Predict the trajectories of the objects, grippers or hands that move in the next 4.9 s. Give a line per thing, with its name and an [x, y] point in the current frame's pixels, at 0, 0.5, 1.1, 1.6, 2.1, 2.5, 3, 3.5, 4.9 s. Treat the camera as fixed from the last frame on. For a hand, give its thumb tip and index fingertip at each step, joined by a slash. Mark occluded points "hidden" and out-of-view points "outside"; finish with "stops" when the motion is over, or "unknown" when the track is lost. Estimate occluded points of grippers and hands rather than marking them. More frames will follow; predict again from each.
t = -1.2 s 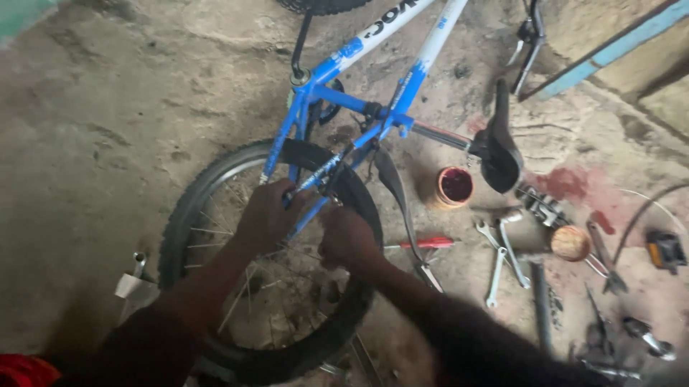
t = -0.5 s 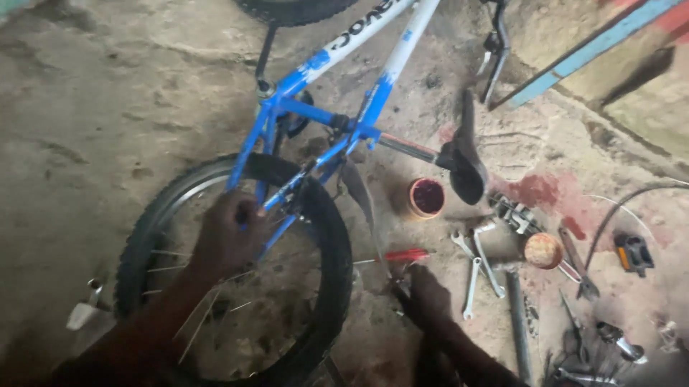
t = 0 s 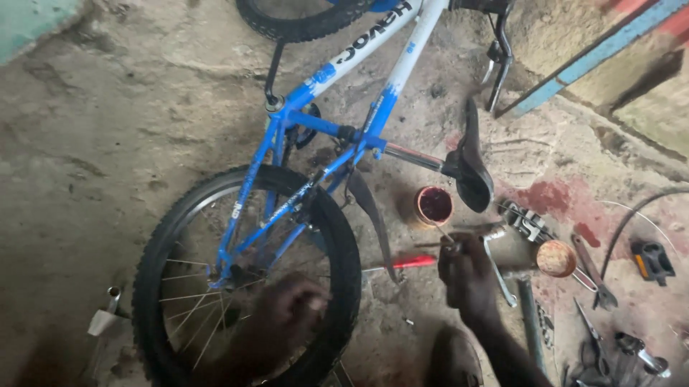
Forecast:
silver bicycle brake arm with spring wire: [454, 249] [366, 297] [339, 295] [327, 317] [315, 266] [314, 254] [315, 248] [313, 245] [318, 250]
left hand: [312, 298]/[320, 300] [348, 293]/[352, 290] [326, 296]/[330, 301] [312, 280]/[310, 288] [309, 254]/[324, 253] [309, 239]/[324, 237] [310, 238]/[323, 238] [308, 236]/[323, 235] [317, 247]/[332, 246]
right hand: [453, 259]/[443, 240] [379, 267]/[357, 264] [350, 289]/[347, 279] [335, 297]/[320, 318] [329, 276]/[325, 270] [331, 275]/[324, 240] [336, 267]/[329, 234] [335, 267]/[329, 230] [339, 244]/[334, 272]

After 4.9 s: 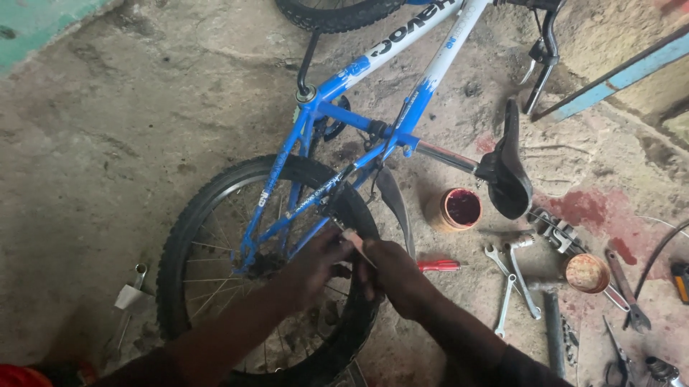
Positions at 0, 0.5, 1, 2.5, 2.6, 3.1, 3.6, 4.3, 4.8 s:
left hand: [348, 243]/[362, 244] [351, 241]/[356, 250] [351, 246]/[355, 241] [347, 242]/[352, 250] [350, 240]/[349, 253] [351, 241]/[351, 250] [351, 242]/[349, 245] [355, 225]/[351, 234] [347, 225]/[353, 233]
right hand: [370, 242]/[362, 270] [360, 262]/[361, 265] [368, 250]/[358, 272] [362, 248]/[361, 271] [352, 260]/[363, 261] [348, 263]/[354, 265] [343, 274]/[359, 254] [348, 250]/[359, 248] [336, 262]/[351, 253]

